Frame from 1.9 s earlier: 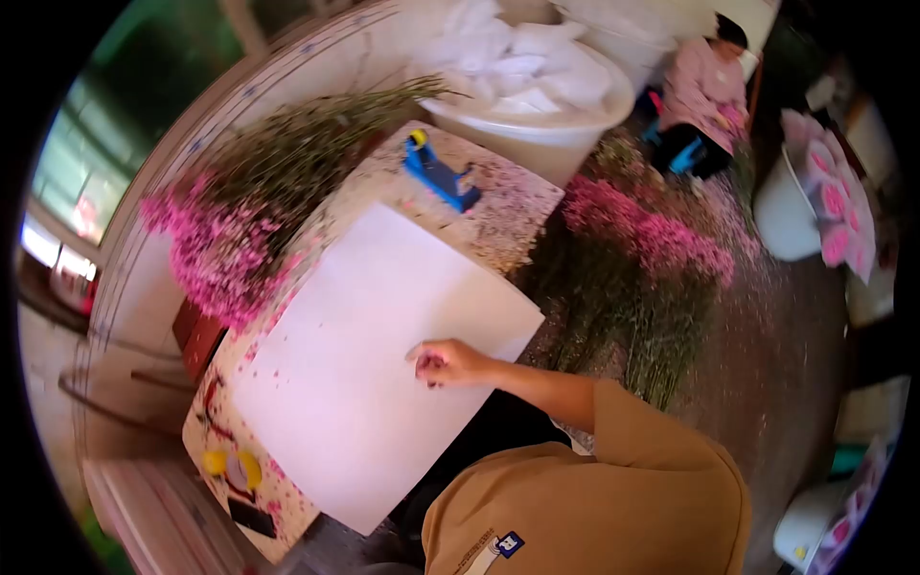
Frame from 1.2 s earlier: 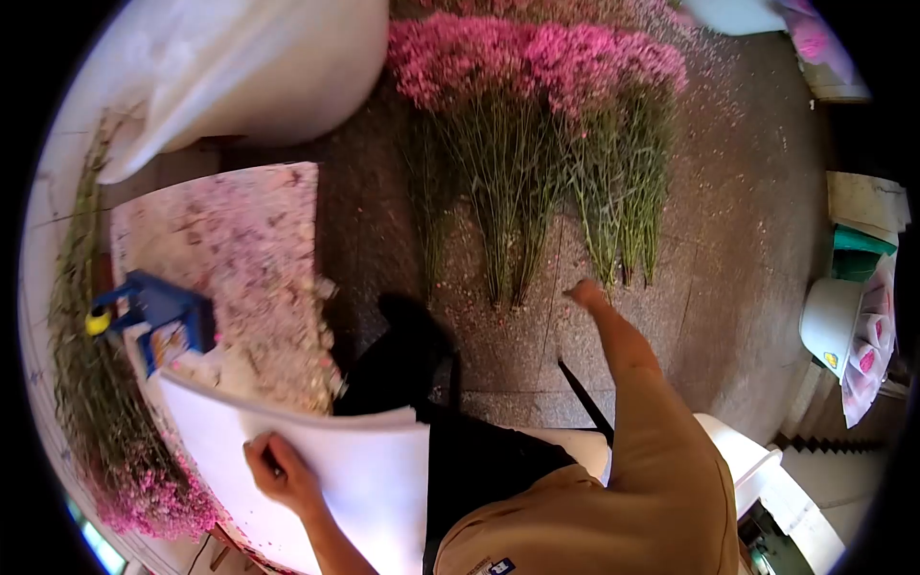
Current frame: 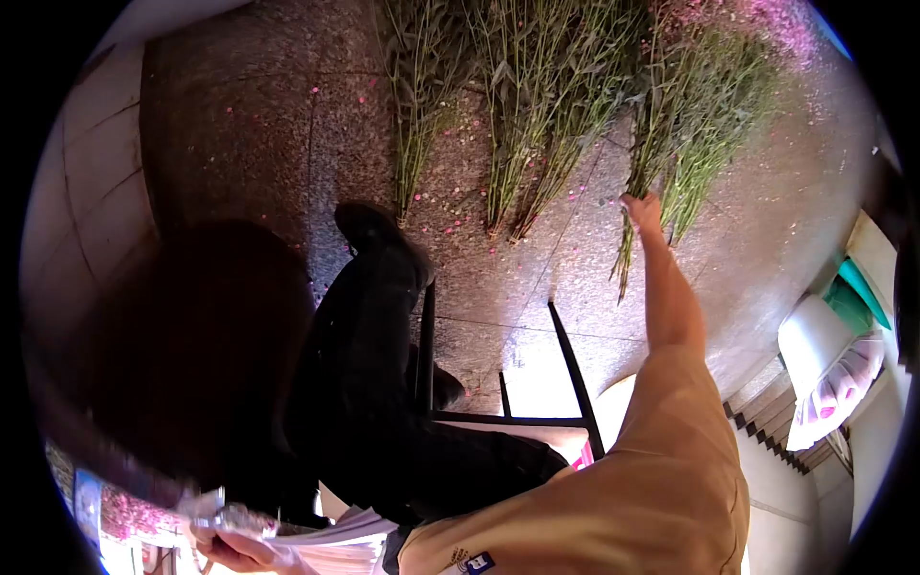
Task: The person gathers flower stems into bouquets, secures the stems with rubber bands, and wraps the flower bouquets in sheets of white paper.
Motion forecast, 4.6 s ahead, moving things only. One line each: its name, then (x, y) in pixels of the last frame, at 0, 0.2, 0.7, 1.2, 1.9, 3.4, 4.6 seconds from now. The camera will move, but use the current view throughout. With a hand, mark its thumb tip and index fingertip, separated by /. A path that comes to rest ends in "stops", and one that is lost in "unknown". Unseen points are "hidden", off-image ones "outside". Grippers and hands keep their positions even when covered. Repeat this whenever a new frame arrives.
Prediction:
bunch of pink flowers: (667, 93) (692, 100) hidden hidden outside outside outside
left hand: (215, 526)/(212, 517) (217, 517)/(219, 514) (240, 541)/(227, 539) outside outside unknown

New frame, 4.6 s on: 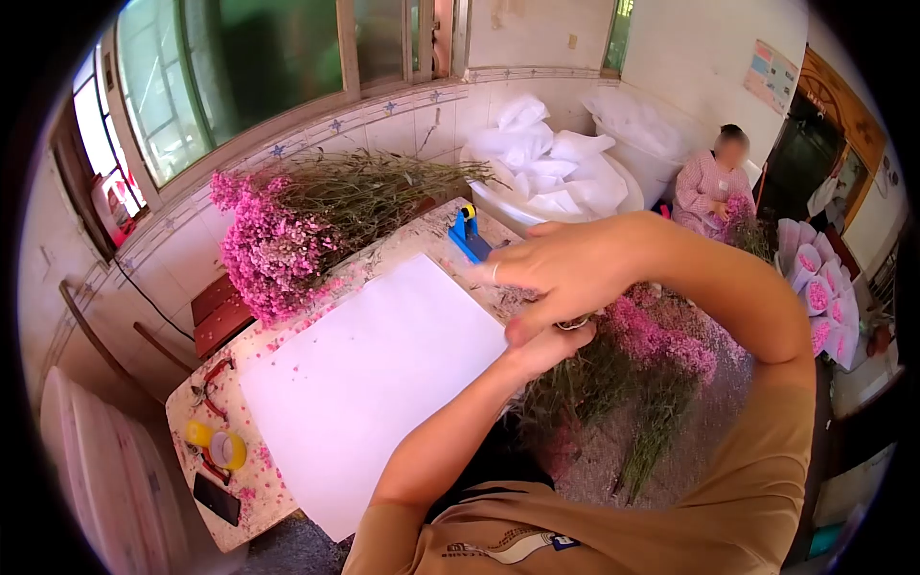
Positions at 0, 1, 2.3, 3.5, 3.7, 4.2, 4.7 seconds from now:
bunch of pink flowers: (553, 391) (554, 388) (550, 386) (547, 394) (518, 409) (528, 397) (535, 421)
rubber band: (569, 323) (533, 296) (525, 310) (532, 295) (508, 279) (511, 296) (517, 281)
left hand: (591, 323)/(595, 305) (582, 308)/(580, 308) (580, 327)/(570, 313) (578, 307)/(588, 306) (553, 290)/(561, 290) (550, 306)/(554, 306) (549, 281)/(551, 270)
right hand: (517, 337)/(488, 272) (517, 302)/(504, 284) (529, 290)/(540, 280) (507, 249)/(532, 245) (539, 388)/(548, 375) (527, 247)/(537, 274) (530, 380)/(537, 338)

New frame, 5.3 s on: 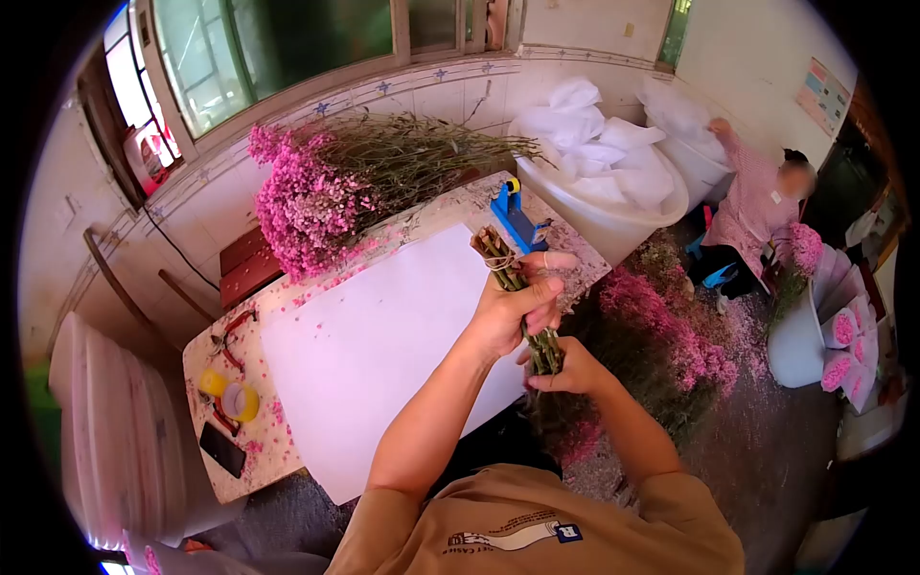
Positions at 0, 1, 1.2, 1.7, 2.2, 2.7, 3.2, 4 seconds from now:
bunch of pink flowers: (558, 402) (540, 181) (435, 189) (443, 301) (334, 374) (354, 403) (354, 414) (336, 405)
white wrapping paper sheet: (381, 352) (381, 352) (381, 352) (381, 352) (381, 352) (381, 352) (381, 352) (364, 364)
left hand: (559, 282)/(568, 254) (453, 437)/(470, 396) (459, 442)/(467, 399) (434, 467)/(430, 439) (339, 432)/(354, 415) (356, 419)/(359, 400) (357, 424)/(354, 408) (326, 464)/(325, 452)
right hand: (536, 385)/(529, 357) (829, 61)/(805, 48) (676, 173)/(657, 161) (576, 238)/(590, 258) (292, 295)/(307, 309) (325, 371)/(336, 363) (329, 390)/(328, 376) (348, 402)/(299, 381)

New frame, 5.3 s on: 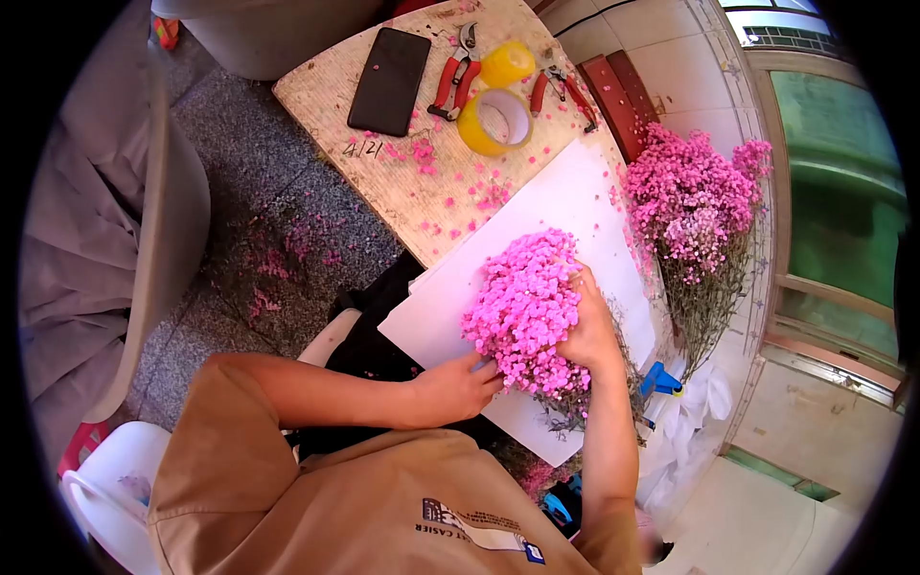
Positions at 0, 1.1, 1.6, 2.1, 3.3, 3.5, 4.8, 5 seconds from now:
bunch of pink flowers: (543, 331) (523, 333) (572, 392) (635, 409) (623, 367) (601, 366) hidden hidden
white wrapping paper sheet: (525, 287) (549, 290) (620, 339) (617, 361) (591, 344) (579, 366) (573, 372) (573, 363)
left hand: (475, 398)/(485, 384) (456, 415)/(459, 402) (509, 394)/(517, 374) (557, 324)/(557, 308) (528, 320)/(592, 290) (510, 331)/(574, 319) (540, 338)/(568, 308) (555, 327)/(566, 301)
right hand: (547, 330)/(557, 263) (512, 336)/(532, 262) (504, 345)/(513, 275) (565, 416)/(640, 351) (569, 379)/(605, 335) (569, 387)/(593, 364) (562, 406)/(584, 354) (566, 391)/(590, 338)

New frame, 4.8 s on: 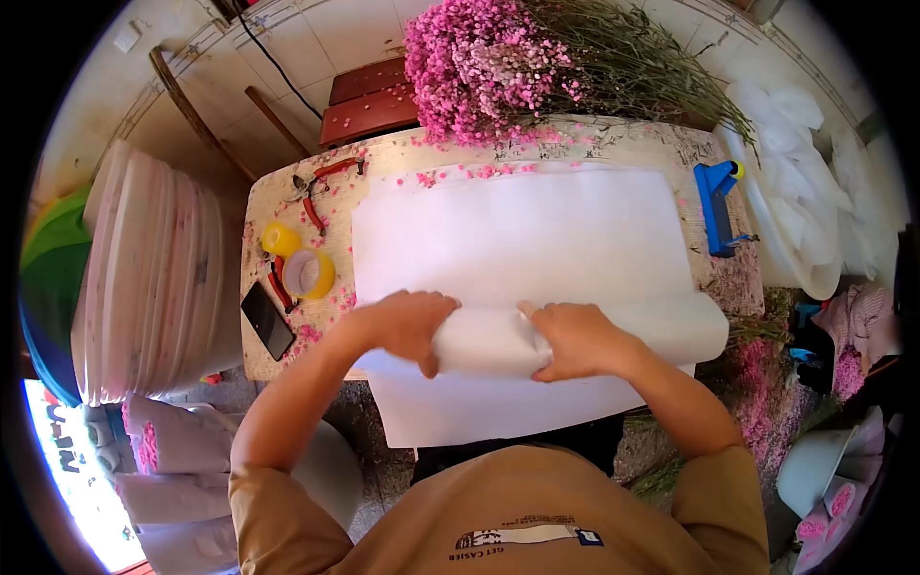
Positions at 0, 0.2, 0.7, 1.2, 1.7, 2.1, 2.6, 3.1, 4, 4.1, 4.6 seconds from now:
bunch of pink flowers: hidden hidden hidden hidden hidden (391, 355) (396, 345) (409, 340) (423, 329) stops
white wrapping paper sheet: (532, 333) (534, 322) (542, 335) (532, 330) (520, 363) (499, 343) (493, 341) (475, 345) (465, 331) stops
left hand: (432, 362)/(458, 303) (433, 344)/(463, 293) (435, 368)/(455, 303) (481, 360)/(475, 321) (500, 396)/(489, 342) (503, 378)/(483, 334) (511, 379)/(491, 335) (487, 383)/(477, 342) (487, 370)/(471, 330) (488, 370)/(472, 329) (493, 368)/(480, 327)
right hand: (544, 375)/(530, 307) (543, 354)/(523, 287) (541, 374)/(528, 305) (571, 342)/(556, 307) (546, 381)/(535, 304) (536, 367)/(507, 295) (536, 368)/(507, 289) (532, 374)/(506, 296) (539, 376)/(501, 291) stops

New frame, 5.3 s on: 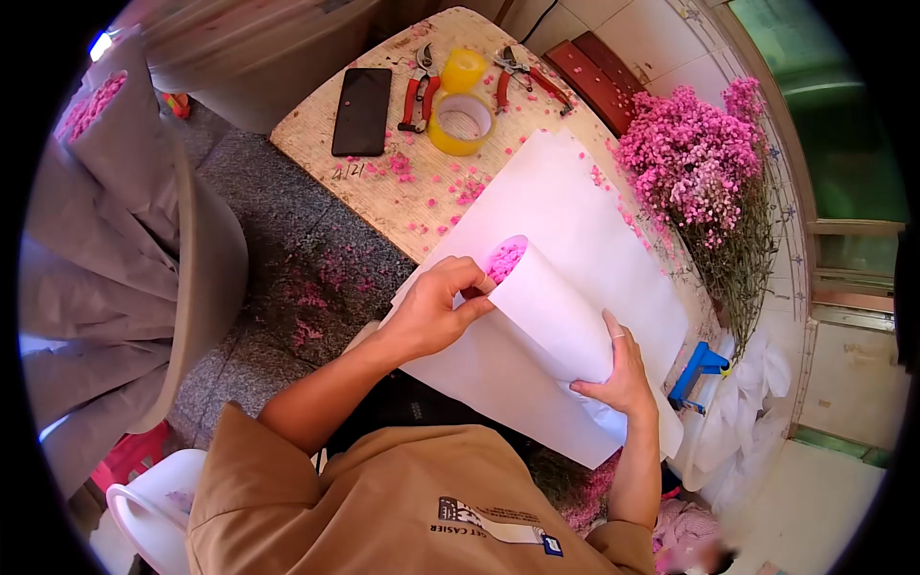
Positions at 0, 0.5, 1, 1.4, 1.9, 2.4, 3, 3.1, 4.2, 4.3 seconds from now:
white wrapping paper sheet: (568, 333) (573, 335) (598, 354) (633, 391) (632, 392) (623, 379) (617, 375) (632, 381) (609, 369) (613, 367)
left hand: (487, 304)/(490, 296) (534, 338)/(554, 308) (557, 354)/(611, 333) (561, 376)/(625, 343) (558, 376)/(629, 344) (553, 370)/(620, 335) (597, 366)/(624, 325) (603, 355)/(623, 325) (504, 264)/(496, 271) (513, 268)/(507, 274)
right hand: (577, 387)/(610, 312) (577, 386)/(609, 313) (587, 386)/(628, 317) (733, 413)/(723, 415) (709, 416)/(704, 418) (705, 432)/(697, 435) (568, 387)/(579, 399) (567, 402)/(579, 409) (686, 415)/(682, 422) (697, 421)/(691, 432)

